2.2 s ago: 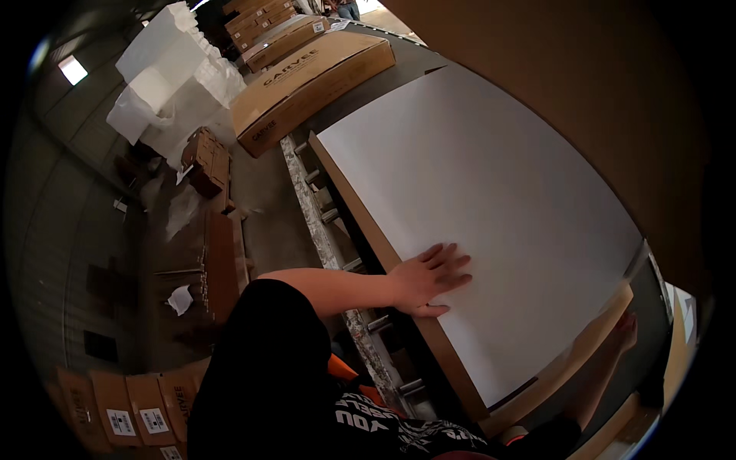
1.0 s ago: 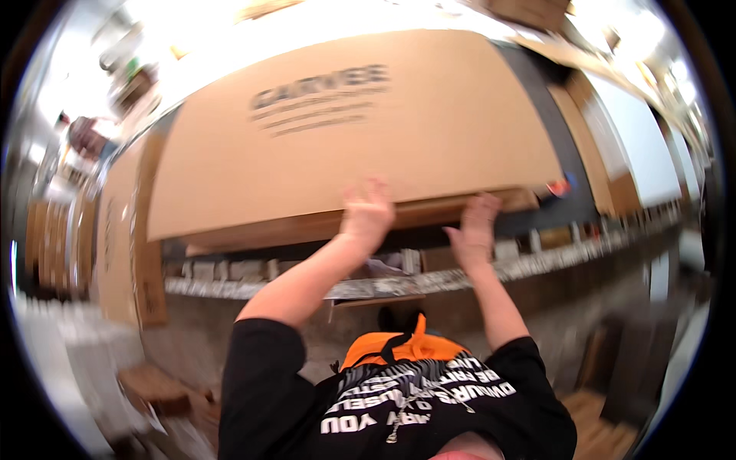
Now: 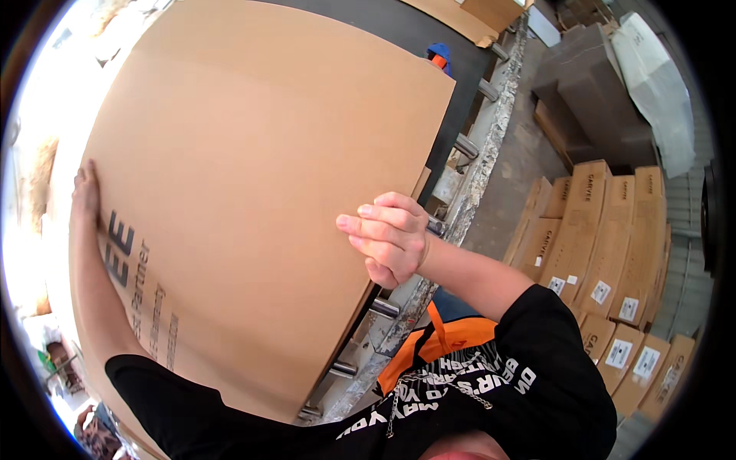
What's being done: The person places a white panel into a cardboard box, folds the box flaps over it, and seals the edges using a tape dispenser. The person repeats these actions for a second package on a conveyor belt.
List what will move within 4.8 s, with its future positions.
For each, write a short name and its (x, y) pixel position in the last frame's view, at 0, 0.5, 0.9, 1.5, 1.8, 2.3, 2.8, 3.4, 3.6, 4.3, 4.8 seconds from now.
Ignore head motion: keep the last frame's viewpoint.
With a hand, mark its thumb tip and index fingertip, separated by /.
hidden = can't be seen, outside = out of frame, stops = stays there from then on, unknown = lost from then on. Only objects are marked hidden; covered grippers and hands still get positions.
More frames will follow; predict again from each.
large brown GARVEE cardboard box: (247, 219) (226, 227) (196, 268) (182, 270) (179, 294) (191, 325) (199, 383) (201, 419) (199, 422) (203, 440) (187, 395)
orange and blue tape dispenser: (439, 59) (439, 59) (439, 59) (397, 97) (286, 118) (405, 304) (370, 323) (203, 437) (295, 437) (321, 448) outside
left hand: (88, 160)/(82, 171) (78, 162)/(67, 176) (360, 360)/(296, 306) (308, 345)/(274, 311) (307, 338)/(266, 312) (303, 357)/(272, 335) (308, 350)/(249, 334) (268, 432)/(241, 431) (270, 433)/(245, 435) (263, 453)/(235, 457) outside
right hand: (369, 254)/(362, 239) (367, 272)/(366, 264) (343, 262)/(340, 265) (405, 98)/(413, 88) (292, 166)/(257, 98) (403, 315)/(393, 298) (386, 329)/(380, 305) (202, 445)/(179, 424) (293, 437)/(285, 419) (327, 446)/(311, 435) outside

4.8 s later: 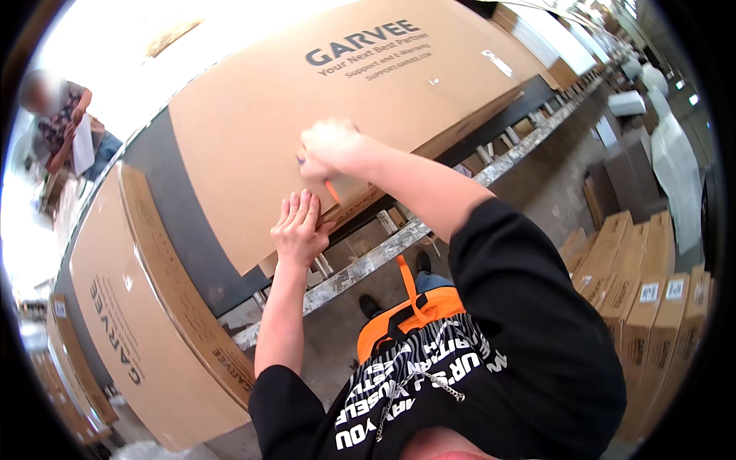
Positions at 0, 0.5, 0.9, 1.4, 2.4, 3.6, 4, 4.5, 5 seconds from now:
large brown GARVEE cardboard box: (357, 109) (354, 106) (342, 113) (342, 113) (342, 113) (342, 113) (342, 119) (320, 134) (317, 119)
orange and blue tape dispenser: (325, 175) (362, 236) (447, 214) (487, 211) (422, 160) (544, 73) (533, 88) (536, 71) (481, 93)
left hand: (326, 225)/(315, 198) (326, 218)/(309, 198) (366, 215)/(379, 213) (416, 231)/(418, 206) (273, 243)/(263, 252) (450, 129)/(429, 102) (489, 106)/(470, 78) (374, 152)/(354, 149) (283, 170)/(277, 156)
right hand: (320, 166)/(324, 160) (374, 252)/(364, 236) (443, 227)/(429, 221) (472, 214)/(463, 219) (437, 165)/(407, 168) (534, 100)/(523, 95) (509, 112)/(501, 97) (530, 91)/(512, 75) (508, 114)/(481, 97)

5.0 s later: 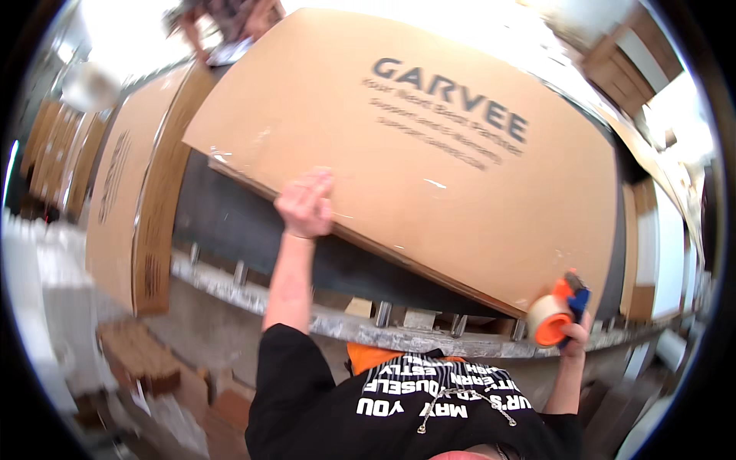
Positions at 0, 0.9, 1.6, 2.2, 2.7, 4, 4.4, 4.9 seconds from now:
large brown GARVEE cardboard box: (420, 155) (420, 146) (415, 176) (426, 244) (398, 249) (397, 229) (402, 212) (410, 214)
orange and blue tape dispenser: (558, 313) (410, 450) (410, 450) (410, 450) (410, 450) (445, 335) (511, 368) (458, 405)
left hand: (323, 197)/(329, 179) (539, 293)/(531, 257) (478, 347)/(461, 307) (361, 396)/(379, 362) (342, 370)/(344, 362) (427, 377)/(451, 355) (421, 374)/(448, 346) (408, 366)/(433, 345)
right hand: (568, 329)/(568, 284) (568, 145)/(586, 134) (584, 205)/(587, 211) (517, 381)/(545, 378) (491, 396)/(471, 387) (455, 317)/(480, 298) (508, 348)/(520, 319) (426, 399)/(434, 389)

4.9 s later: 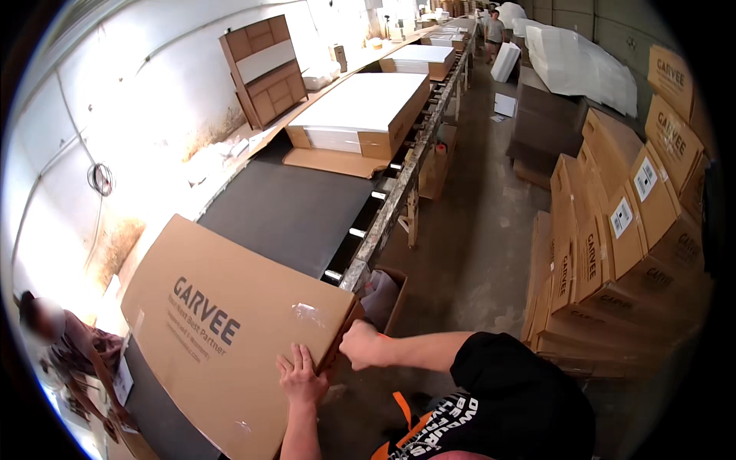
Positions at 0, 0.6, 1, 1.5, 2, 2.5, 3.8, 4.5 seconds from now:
large brown GARVEE cardboard box: (224, 333) (231, 350) (217, 366) (229, 361) (233, 355) (240, 346) (215, 426) (218, 429)
orange and blue tape dispenser: (345, 339) (290, 424) (252, 454) (343, 445) (369, 287) (335, 407) outside outside
left hand: (325, 371)/(302, 348) (286, 455)/(249, 431) (285, 455)/(232, 436) (285, 458)/(237, 436) outside/(239, 454) (360, 372)/(366, 362) outside outside
right hand: (366, 363)/(362, 355) (307, 430)/(300, 415) (252, 447)/(258, 438) (351, 445)/(340, 434) (370, 279)/(364, 280) (339, 402)/(338, 381) outside outside

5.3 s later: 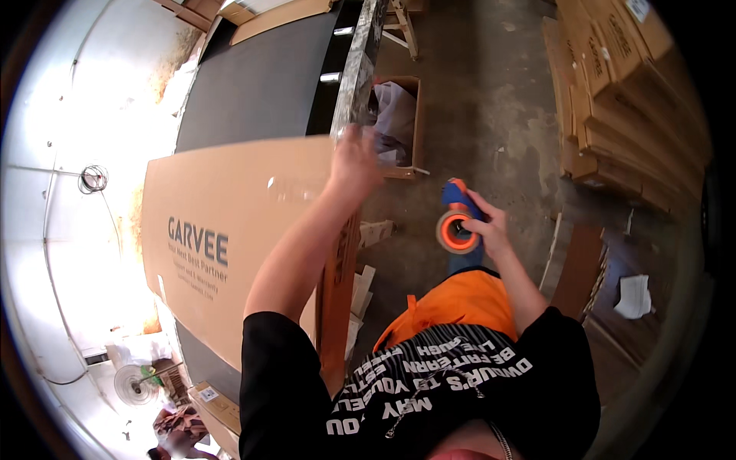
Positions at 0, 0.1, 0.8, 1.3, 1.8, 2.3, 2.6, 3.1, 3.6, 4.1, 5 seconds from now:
large brown GARVEE cardboard box: (241, 242) (242, 219) (250, 165) (232, 240) (232, 255) (200, 199) (197, 197) (220, 220) (201, 201) (198, 274) (226, 255)
orange and blue tape dispenser: (459, 221) (449, 196) (400, 231) (411, 216) (347, 189) (213, 79) (227, 164) (254, 204) (254, 204) (203, 169) (226, 175)
left hand: (376, 179)/(367, 146) (368, 180)/(343, 168) (346, 152)/(348, 168) (284, 169)/(276, 165) (298, 396)/(307, 391) (424, 208)/(377, 200) (296, 237)/(281, 236) (245, 382)/(258, 380) (281, 383)/(282, 376) (263, 346)/(266, 354) (199, 334)/(206, 341)
right hand: (466, 226)/(466, 194) (458, 193)/(452, 164) (409, 213)/(387, 214) (423, 207)/(386, 181) (351, 189)/(334, 159) (217, 75)/(221, 76) (219, 148)/(209, 152) (293, 134)/(294, 106) (257, 86)/(253, 75) (200, 161)/(196, 162) (264, 217)/(261, 191)

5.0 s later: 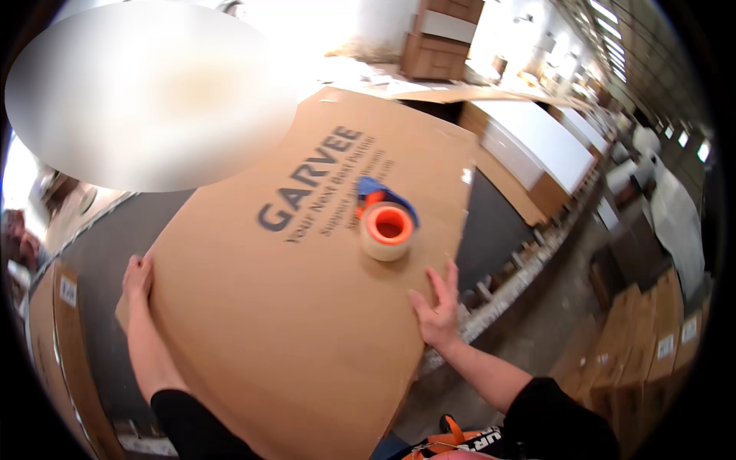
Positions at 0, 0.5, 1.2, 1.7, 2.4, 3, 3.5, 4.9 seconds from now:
large brown GARVEE cardboard box: (305, 264) (368, 299) (427, 317) (468, 336) (428, 319) (456, 327) (464, 328) (364, 422)
orange and blue tape dispenser: (386, 223) (386, 223) (386, 223) (386, 223) (420, 226) (523, 283) (512, 348) outside
left hand: (146, 255)/(140, 267) (185, 355)/(174, 365) (406, 433)/(405, 398) (422, 419)/(426, 391) (509, 363)/(515, 328) (496, 362)/(502, 322) (492, 364)/(500, 324) outside
right hand: (411, 296)/(427, 273) (459, 286)/(458, 269) (493, 357)/(494, 348) (546, 348)/(515, 349) (451, 221)/(436, 190) (560, 288)/(552, 268) (520, 365)/(517, 358) outside

